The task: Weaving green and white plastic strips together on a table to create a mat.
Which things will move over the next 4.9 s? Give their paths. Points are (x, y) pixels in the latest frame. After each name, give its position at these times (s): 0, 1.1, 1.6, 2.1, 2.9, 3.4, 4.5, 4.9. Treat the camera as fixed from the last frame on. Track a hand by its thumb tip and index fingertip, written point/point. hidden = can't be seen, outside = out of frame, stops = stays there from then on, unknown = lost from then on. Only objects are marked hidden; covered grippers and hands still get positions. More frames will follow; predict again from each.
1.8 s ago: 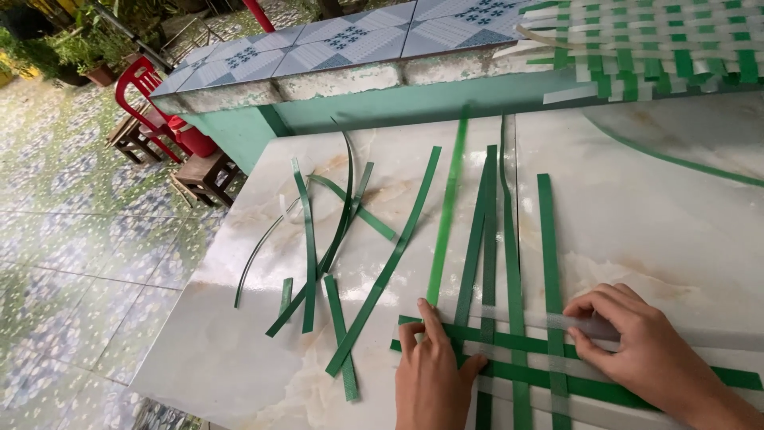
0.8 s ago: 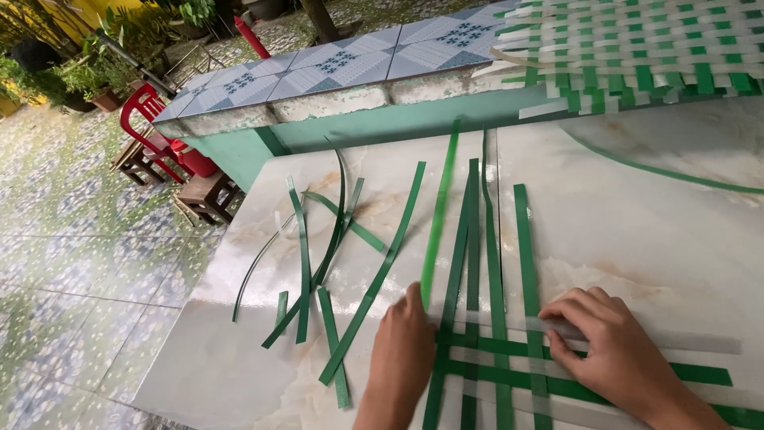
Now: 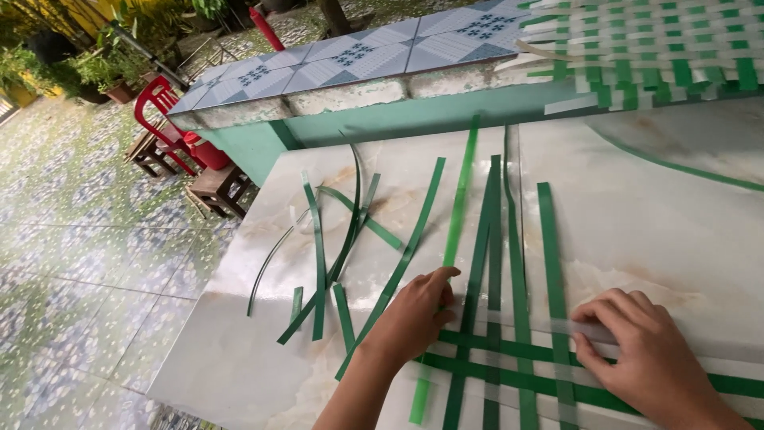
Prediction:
left hand: (449, 314)/(461, 277) (451, 311)/(457, 286) (450, 315)/(463, 286) (455, 306)/(462, 283) (449, 293)/(450, 272) (443, 289)/(447, 277) (438, 276)/(446, 269) (427, 279)/(437, 273)
right hand: (576, 340)/(577, 329) (575, 339)/(574, 329) (577, 340)/(576, 335) (576, 338)/(576, 335) (576, 337)/(576, 332) (575, 336)/(578, 328) (574, 336)/(574, 327) (572, 338)/(562, 312)

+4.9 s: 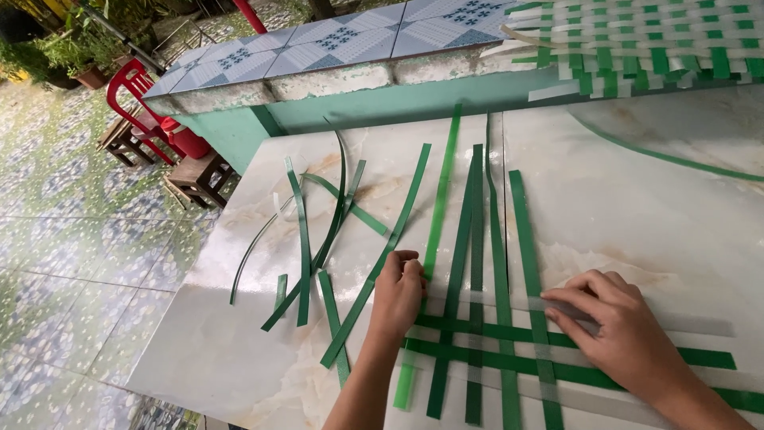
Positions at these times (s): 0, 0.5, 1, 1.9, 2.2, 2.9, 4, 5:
translucent white plastic strip: (568, 308) (565, 307) (561, 305) (554, 305) (553, 305) (549, 305) (543, 317) (541, 323)
left hand: (411, 264)/(421, 259) (408, 257)/(408, 255) (378, 309)/(384, 319) (425, 388)/(411, 369) (424, 391)/(407, 365) (423, 392)/(411, 363) (415, 394)/(409, 362) (411, 395)/(404, 364)
right hand: (551, 319)/(541, 295) (558, 324)/(554, 292) (564, 317)/(558, 290) (553, 322)/(542, 298) (557, 322)/(551, 298) (558, 324)/(554, 293) (549, 338)/(539, 313) (547, 327)/(539, 312)

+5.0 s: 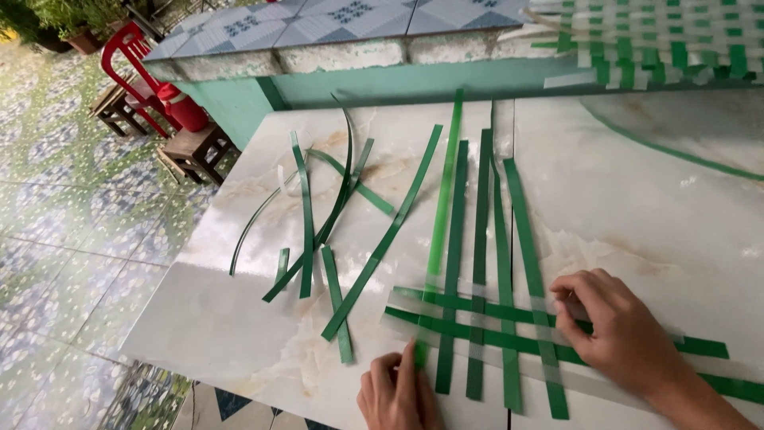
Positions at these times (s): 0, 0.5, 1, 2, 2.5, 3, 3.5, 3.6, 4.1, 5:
left hand: (416, 371)/(411, 342) (580, 382)/(528, 393) (557, 383)/(536, 398) (526, 390)/(502, 390) (525, 390)/(504, 389) (487, 377)/(459, 369) (487, 379)/(467, 375) (483, 379)/(469, 379) (482, 390)/(468, 380) (479, 389)/(472, 378)
right hand: (558, 311)/(550, 296) (552, 306)/(548, 304) (551, 304)/(548, 305) (547, 306)/(537, 280) stops

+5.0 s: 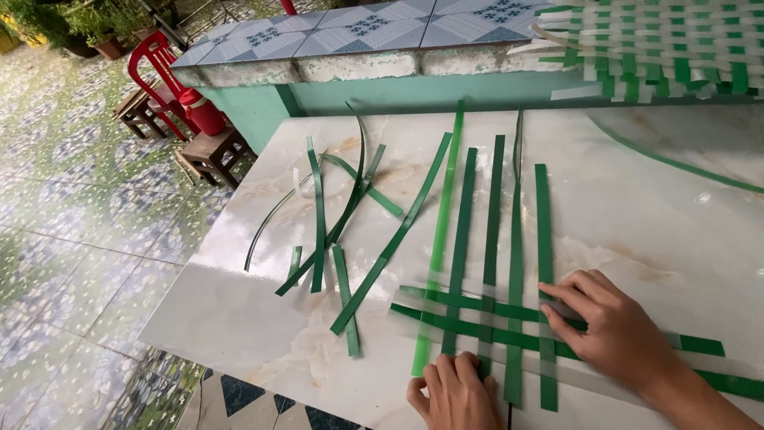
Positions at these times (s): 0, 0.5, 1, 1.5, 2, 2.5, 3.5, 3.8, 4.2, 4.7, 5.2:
left hand: (480, 386)/(473, 375) (490, 389)/(459, 380) (483, 386)/(467, 385) (480, 401)/(470, 392) (479, 391)/(471, 387) (460, 376)/(437, 362) (451, 375)/(440, 364) (451, 375)/(441, 365) (450, 374)/(443, 362) (454, 375)/(444, 363) (448, 377)/(443, 361)

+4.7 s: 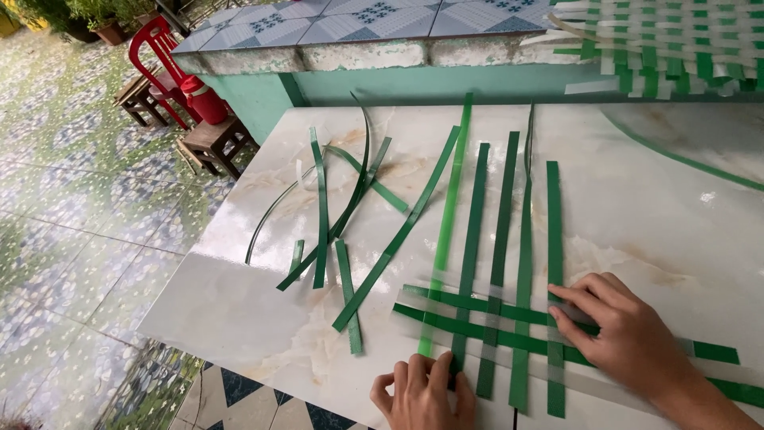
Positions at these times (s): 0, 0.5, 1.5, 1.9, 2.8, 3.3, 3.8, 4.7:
left hand: (457, 375)/(447, 363) (451, 377)/(446, 360) (454, 367)/(419, 348) (430, 363)/(418, 349) (454, 320)/(467, 281) (459, 311)/(460, 280) (456, 316)/(460, 291) (485, 344)/(486, 302)
right hand: (556, 321)/(549, 287) (555, 319)/(549, 285) (554, 319)/(549, 288) (554, 319)/(548, 287) (555, 315)/(547, 291) (566, 309)/(558, 283) (556, 321)/(555, 304) (572, 380)/(553, 327)

